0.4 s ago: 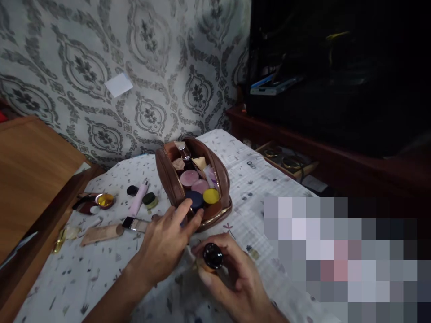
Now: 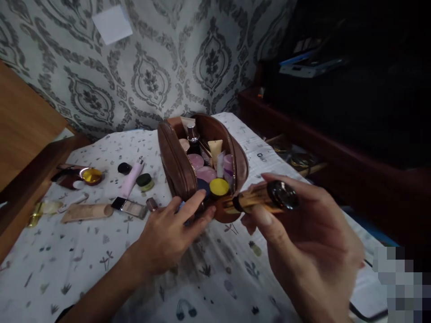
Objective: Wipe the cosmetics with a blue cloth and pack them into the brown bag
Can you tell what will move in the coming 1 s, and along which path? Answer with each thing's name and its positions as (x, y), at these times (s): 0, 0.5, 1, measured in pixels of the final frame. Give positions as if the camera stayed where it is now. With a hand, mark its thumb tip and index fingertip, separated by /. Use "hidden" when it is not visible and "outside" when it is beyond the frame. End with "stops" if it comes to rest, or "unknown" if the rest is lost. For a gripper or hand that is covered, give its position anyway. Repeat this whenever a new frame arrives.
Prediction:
gold and black mascara tube: (259, 199) (216, 187) (215, 187)
right hand: (254, 202)/(263, 177) (217, 193)/(212, 179) (217, 194)/(212, 188)

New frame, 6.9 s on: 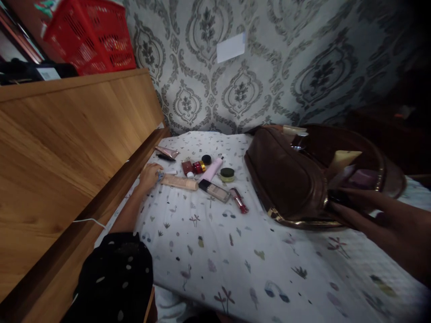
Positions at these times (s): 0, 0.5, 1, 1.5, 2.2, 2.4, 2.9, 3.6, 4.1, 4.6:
blue cloth: (160, 177) (165, 176) (170, 176) (178, 175) (259, 220) (261, 225) (262, 234) hidden hidden (279, 162)
white cosmetic tube: hidden hidden hidden (181, 160) (262, 207) (267, 211) (290, 216) outside (422, 227) (425, 224)
brown cosmetics bag: (320, 175) (320, 175) (320, 175) (320, 175) (320, 175) (320, 175) (320, 175) (317, 177) (314, 178) (307, 181)
left hand: (156, 173)/(163, 169) (163, 175)/(165, 175) (164, 175)/(165, 174) (184, 167)/(177, 164) (264, 187)/(253, 184) (265, 185)/(252, 198) (278, 193)/(254, 210) (347, 191)/(347, 191) (346, 196)/(336, 197) (327, 142)/(308, 140)

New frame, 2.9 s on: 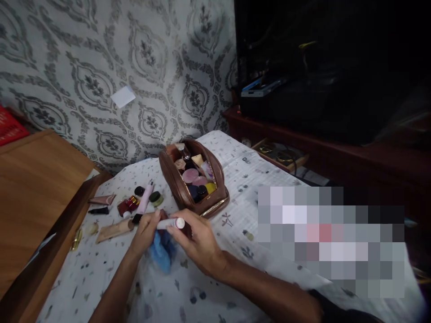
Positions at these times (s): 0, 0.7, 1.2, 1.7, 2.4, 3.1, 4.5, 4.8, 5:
blue cloth: (162, 249) hidden hidden (161, 181) (160, 165) (156, 163) (159, 161) (155, 162) (162, 165)
white cosmetic tube: (170, 223) (214, 195) (211, 198) (214, 194) stops
left hand: (161, 209)/(160, 228) (192, 187)/(197, 185) (195, 190)/(195, 191) (178, 157)/(173, 158) (174, 150)/(172, 146) (167, 148)/(164, 147) (180, 151)/(172, 150) (174, 165)/(175, 161) (172, 168)/(174, 159)
right hand: (169, 225)/(169, 223) (230, 178)/(222, 190) (222, 173)/(219, 189) (228, 170)/(218, 187) (224, 169)/(217, 185) stops

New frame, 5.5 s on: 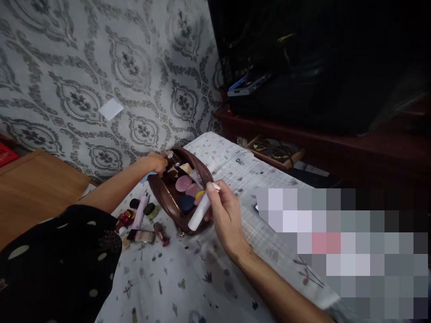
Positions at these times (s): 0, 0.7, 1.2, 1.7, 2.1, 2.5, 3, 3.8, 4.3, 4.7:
blue cloth: hidden hidden hidden hidden hidden (146, 177) (180, 238) (164, 253) (157, 248) (157, 249)
white cosmetic tube: (201, 209) (202, 209) (202, 210) (202, 210) (202, 211) (201, 211) (191, 223) (171, 238) (168, 244) (170, 243)
right hand: (208, 182)/(204, 198) (207, 181)/(205, 198) (207, 181)/(204, 198) (207, 182)/(205, 199) (207, 181)/(205, 198) (207, 183)/(205, 198) (190, 213)/(192, 221) (158, 238)/(175, 238) (156, 249)/(162, 243) (156, 253)/(163, 244)

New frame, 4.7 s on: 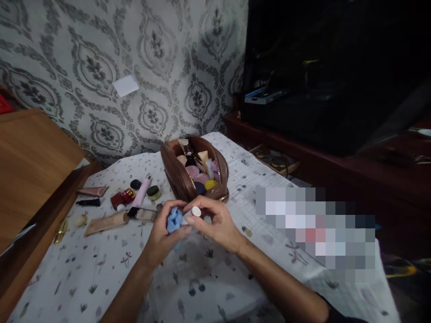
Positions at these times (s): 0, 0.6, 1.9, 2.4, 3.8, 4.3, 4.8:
blue cloth: (174, 220) (192, 231) (177, 241) (177, 236) (200, 211) (207, 218) (209, 218)
white cosmetic tube: (191, 215) (206, 212) (189, 219) (188, 217) (217, 203) (241, 199) (236, 181)
left hand: (190, 223)/(185, 207) (198, 227)/(205, 214) (187, 218)/(195, 223) (188, 216)/(191, 218) (204, 207)/(204, 190) (206, 213)/(213, 208) (202, 212)/(210, 201)
right hand: (183, 218)/(185, 214) (203, 202)/(204, 200) (195, 209)/(191, 202) (193, 212)/(192, 203) (227, 185)/(226, 186) (260, 176)/(253, 180) (251, 169)/(249, 173)

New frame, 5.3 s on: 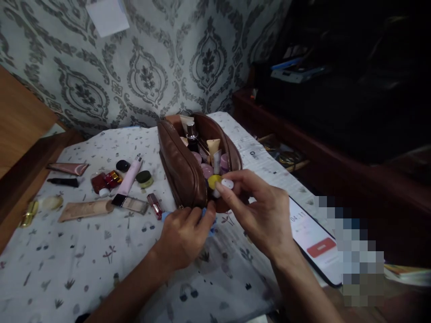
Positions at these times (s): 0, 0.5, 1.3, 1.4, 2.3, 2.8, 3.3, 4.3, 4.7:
blue cloth: (204, 218) (205, 217) (199, 211) (199, 209) (200, 213) (190, 199) (168, 178) (101, 194) (110, 205)
white cosmetic tube: (223, 187) (216, 185) (219, 180) (218, 180) (216, 177) stops
left hand: (204, 218)/(212, 205) (202, 217)/(213, 204) (202, 211)/(211, 196) (202, 209)/(211, 196) (190, 211)/(206, 192) (185, 202)/(204, 186) (177, 172)/(173, 155) (129, 184)/(125, 179) (125, 185)/(123, 187)
right hand: (218, 184)/(221, 183) (213, 188)/(209, 176) (223, 181)/(215, 172) (225, 182)/(218, 172) (217, 199)/(208, 191) (206, 208)/(196, 179) (200, 209)/(195, 174) (143, 225)/(137, 219) (140, 213)/(140, 204)

